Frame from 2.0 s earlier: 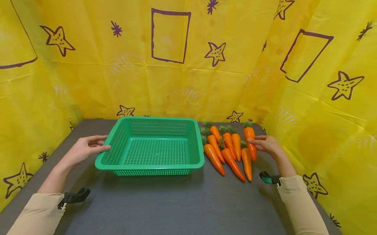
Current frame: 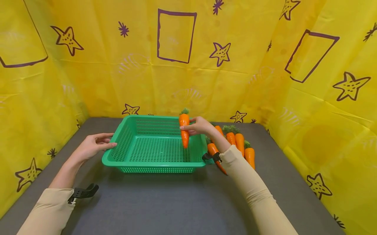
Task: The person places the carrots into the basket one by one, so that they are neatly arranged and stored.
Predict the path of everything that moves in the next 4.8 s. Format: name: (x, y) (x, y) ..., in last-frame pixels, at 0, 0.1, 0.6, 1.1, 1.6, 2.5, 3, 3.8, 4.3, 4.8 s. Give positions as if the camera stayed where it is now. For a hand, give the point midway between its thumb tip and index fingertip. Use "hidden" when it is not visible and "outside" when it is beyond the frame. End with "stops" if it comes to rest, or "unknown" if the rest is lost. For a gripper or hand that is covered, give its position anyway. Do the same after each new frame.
orange toy carrot: (184, 129) (181, 130) (165, 134) (152, 137) (141, 141) (135, 146) (130, 150) stops
right hand: (183, 124) (180, 125) (162, 130) (148, 137) (137, 140) (130, 147) (132, 146) (136, 137) (137, 135) (149, 127)

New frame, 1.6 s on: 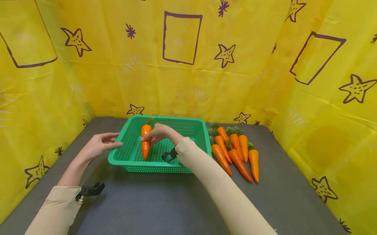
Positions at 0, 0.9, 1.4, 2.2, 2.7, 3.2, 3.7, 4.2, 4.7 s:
orange toy carrot: (146, 140) (140, 146) (135, 150) stops
right hand: (142, 140) (135, 146) (137, 146) (141, 136) (142, 135) (155, 127) (177, 122) (204, 121) (224, 123)

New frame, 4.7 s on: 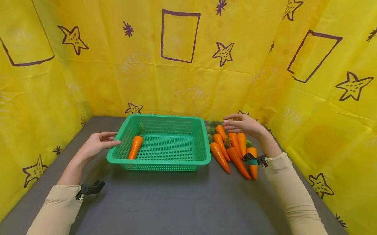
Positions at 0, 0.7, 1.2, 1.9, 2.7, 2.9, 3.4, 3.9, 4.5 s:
light orange toy carrot: (253, 163) (253, 163) (253, 163) (253, 163) (252, 161) (252, 161) (253, 161) (255, 159) (255, 151)
right hand: (223, 121) (248, 131) (258, 141) (262, 154) (253, 157) (253, 157) (254, 156) (257, 153) (256, 145)

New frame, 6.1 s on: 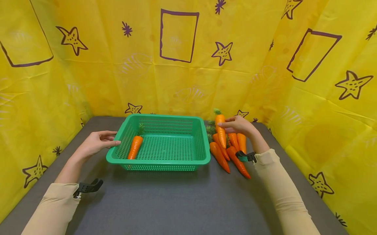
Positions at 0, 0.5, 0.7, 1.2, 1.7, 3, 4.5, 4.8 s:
light orange toy carrot: (221, 130) (208, 127) (202, 128) (188, 129) (176, 132) (152, 144) (147, 149) (146, 149)
right hand: (220, 123) (207, 121) (200, 122) (185, 123) (173, 128) (148, 140) stops

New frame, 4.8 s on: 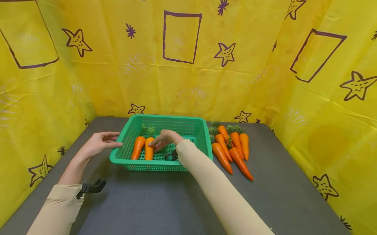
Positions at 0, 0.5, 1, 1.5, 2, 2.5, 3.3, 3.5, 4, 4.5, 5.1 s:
right hand: (151, 140) (152, 139) (154, 137) (153, 136) (160, 129) (175, 122) (208, 124) (216, 127) (236, 131) (248, 137) (249, 144)

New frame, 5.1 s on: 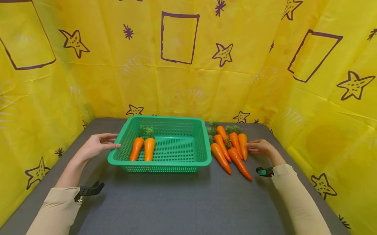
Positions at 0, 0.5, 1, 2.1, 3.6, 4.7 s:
short orange toy carrot: (243, 146) (243, 145) (244, 145) (250, 141) (212, 128) (178, 134)
right hand: (247, 144) (242, 146) (244, 147) (251, 141) (211, 126) (174, 135)

